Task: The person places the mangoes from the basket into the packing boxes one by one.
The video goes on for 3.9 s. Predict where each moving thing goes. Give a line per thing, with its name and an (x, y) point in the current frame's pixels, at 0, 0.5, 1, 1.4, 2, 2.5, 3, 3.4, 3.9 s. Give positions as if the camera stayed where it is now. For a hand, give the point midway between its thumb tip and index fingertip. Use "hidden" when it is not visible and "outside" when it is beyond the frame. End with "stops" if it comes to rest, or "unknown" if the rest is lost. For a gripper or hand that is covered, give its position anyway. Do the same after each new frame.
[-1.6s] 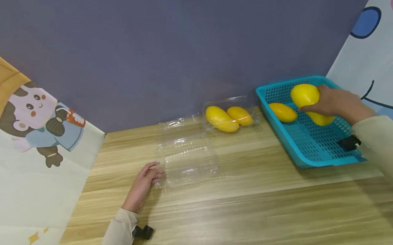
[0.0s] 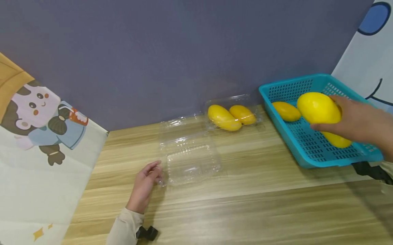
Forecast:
large yellow mango: (324, 118) (317, 126) (310, 127) (297, 127) (279, 125) (263, 128) (249, 135) (241, 142) (226, 150)
right hand: (328, 109) (319, 118) (310, 120) (297, 120) (281, 125) (266, 130) (254, 135) (246, 141) (232, 148)

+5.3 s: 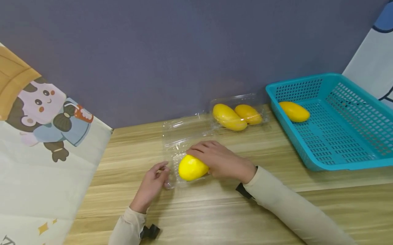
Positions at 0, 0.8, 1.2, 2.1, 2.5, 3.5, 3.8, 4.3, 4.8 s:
large yellow mango: (196, 166) (194, 169) (194, 168) (190, 166) (187, 165) stops
right hand: (199, 162) (198, 165) (198, 165) (194, 167) (190, 168) (188, 169) (187, 169) (184, 173) (184, 169)

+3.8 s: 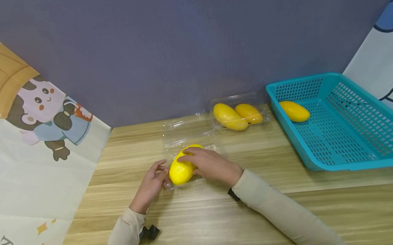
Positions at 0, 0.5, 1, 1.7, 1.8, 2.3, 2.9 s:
right hand: (187, 169) (184, 173) (184, 168) (212, 132) (220, 125) (253, 100) (279, 87)

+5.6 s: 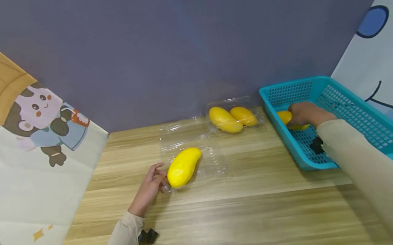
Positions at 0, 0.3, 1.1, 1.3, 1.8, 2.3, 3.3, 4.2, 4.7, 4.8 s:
small orange-yellow mango: (292, 120) (291, 121) (291, 115) (293, 114) (298, 113) (297, 117) (288, 129) (264, 138) (250, 143) (248, 144)
right hand: (293, 119) (293, 123) (295, 117) (296, 116) (303, 115) (301, 118) (289, 129) (265, 138) (252, 144) (249, 146)

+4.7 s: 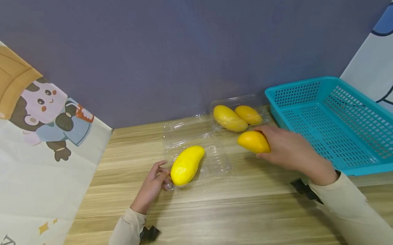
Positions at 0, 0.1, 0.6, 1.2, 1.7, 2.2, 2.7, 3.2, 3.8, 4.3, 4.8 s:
small orange-yellow mango: (255, 142) (253, 143) (238, 152) (227, 154) (220, 159) (213, 165) (210, 166) stops
right hand: (257, 144) (254, 145) (243, 154) (231, 156) (222, 159) (215, 166) (211, 166) (210, 163) (203, 165) (197, 169) (201, 162)

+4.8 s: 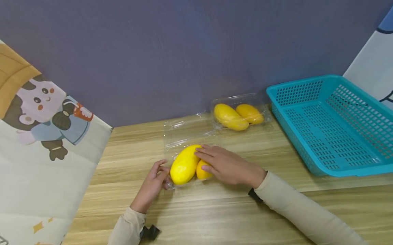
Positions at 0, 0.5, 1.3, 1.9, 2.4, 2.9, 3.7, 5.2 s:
left hand: (168, 166) (168, 166) (168, 174) (163, 177) (157, 159) (160, 150) (158, 150) (152, 144)
right hand: (201, 161) (221, 143) (226, 152) (221, 152) (216, 138) (215, 135) (212, 134) (214, 129)

